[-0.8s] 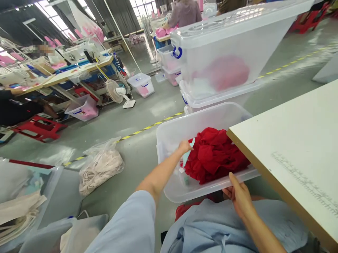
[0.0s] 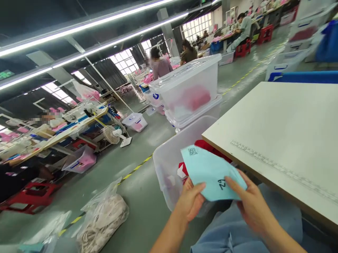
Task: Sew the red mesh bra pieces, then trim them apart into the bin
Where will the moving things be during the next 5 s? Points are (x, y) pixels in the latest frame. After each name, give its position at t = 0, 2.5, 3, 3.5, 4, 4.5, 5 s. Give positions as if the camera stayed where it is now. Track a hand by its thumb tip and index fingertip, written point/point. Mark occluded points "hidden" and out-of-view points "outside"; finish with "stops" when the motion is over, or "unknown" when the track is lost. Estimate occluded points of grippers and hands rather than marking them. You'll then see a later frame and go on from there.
light blue QR ticket marked 62: (212, 174) (305, 149) stops
black smartphone: hidden hidden (261, 207) (264, 202) (259, 195) (277, 224) (294, 236)
left hand: (204, 181)/(203, 168) (324, 248)/outside unknown

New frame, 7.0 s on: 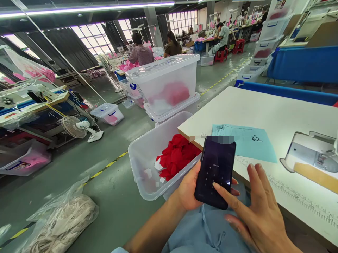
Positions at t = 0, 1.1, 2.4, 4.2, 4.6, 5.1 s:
black smartphone: (215, 172) (217, 170) (220, 175) (227, 147) (231, 143) (233, 149)
left hand: (202, 157)/(233, 171) (203, 156)/(236, 169) (206, 160)/(232, 172) (215, 137)/(247, 148) (214, 131)/(248, 138) (216, 135)/(250, 143)
right hand: (225, 209)/(222, 187) (222, 200)/(221, 177) (234, 193)/(238, 175) (229, 133)/(229, 124) (242, 134)/(237, 121) (242, 135)/(238, 124)

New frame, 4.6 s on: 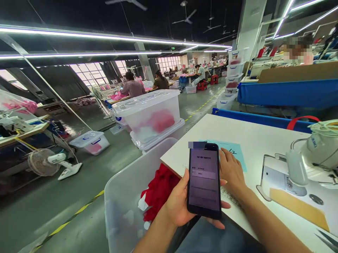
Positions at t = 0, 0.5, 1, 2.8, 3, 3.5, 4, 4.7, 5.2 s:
light blue QR ticket marked 62: (228, 152) (228, 152) (228, 152) (231, 152) (224, 148) (221, 155) (219, 154) (219, 143) (219, 141)
black smartphone: (204, 180) (207, 187) (202, 182) (206, 199) (209, 205) (228, 249) outside outside (219, 231)
left hand: (188, 167)/(218, 173) (190, 173)/(221, 179) (188, 172)/(212, 175) (183, 182)/(219, 185) (185, 185)/(225, 194) (200, 216)/(247, 230) (196, 238)/(244, 242) (190, 225)/(241, 239) (188, 208)/(240, 217)
right hand: (221, 162)/(216, 149) (221, 163)/(217, 151) (214, 161)/(207, 151) (236, 155)/(241, 155) (237, 157)/(240, 158) (236, 157)/(243, 158) (237, 158)/(237, 160) (234, 152)/(238, 149) (235, 146)/(237, 145)

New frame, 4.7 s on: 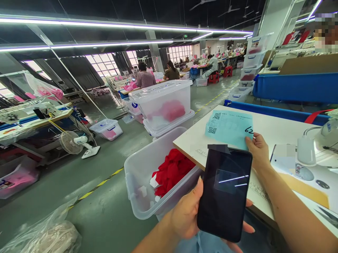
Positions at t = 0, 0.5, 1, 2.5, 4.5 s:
light blue QR ticket marked 62: (230, 128) (230, 127) (232, 124) (178, 169) (174, 171)
black smartphone: (224, 194) (227, 179) (232, 176) (148, 184) (153, 200)
left hand: (205, 175)/(244, 187) (204, 161)/(245, 174) (207, 158)/(250, 169) (138, 183)/(156, 177) (140, 200)/(163, 195)
right hand: (243, 136)/(248, 135) (245, 132)/(247, 132) (250, 129)/(249, 132) (180, 162)/(183, 159) (178, 164)/(180, 160)

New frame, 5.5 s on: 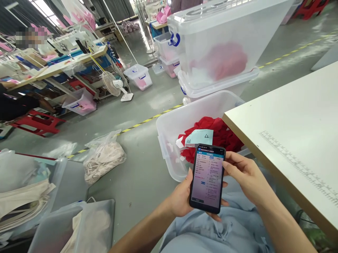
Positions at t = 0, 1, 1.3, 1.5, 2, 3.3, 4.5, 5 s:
black smartphone: (208, 179) (214, 186) (215, 186) (215, 186) (214, 187) (215, 187) (210, 168) (209, 155)
left hand: (190, 165)/(221, 173) (195, 171)/(229, 181) (196, 171)/(228, 181) (196, 172)/(228, 181) (195, 170)/(229, 181) (195, 170)/(229, 182) (193, 157)/(226, 166) (189, 145)/(224, 149)
right hand: (221, 160)/(212, 159) (226, 172)/(219, 164) (225, 169)/(221, 167) (225, 169)/(221, 168) (230, 166)/(221, 168) (234, 165)/(225, 167) (235, 183)/(245, 162) (177, 222)/(167, 205)

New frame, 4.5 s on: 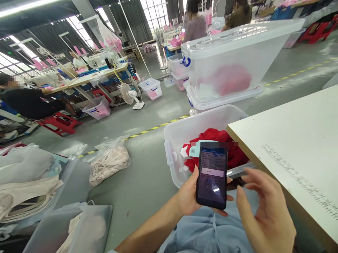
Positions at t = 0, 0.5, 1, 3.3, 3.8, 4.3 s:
black smartphone: (212, 175) (211, 161) (223, 174) (222, 187) (229, 192) outside
left hand: (196, 163)/(228, 175) (194, 151)/(226, 157) (204, 159)/(239, 174) (203, 171)/(237, 180) (207, 174)/(245, 189) unknown
right hand: (236, 191)/(245, 170) (177, 228)/(169, 208) (238, 226)/(221, 227) unknown

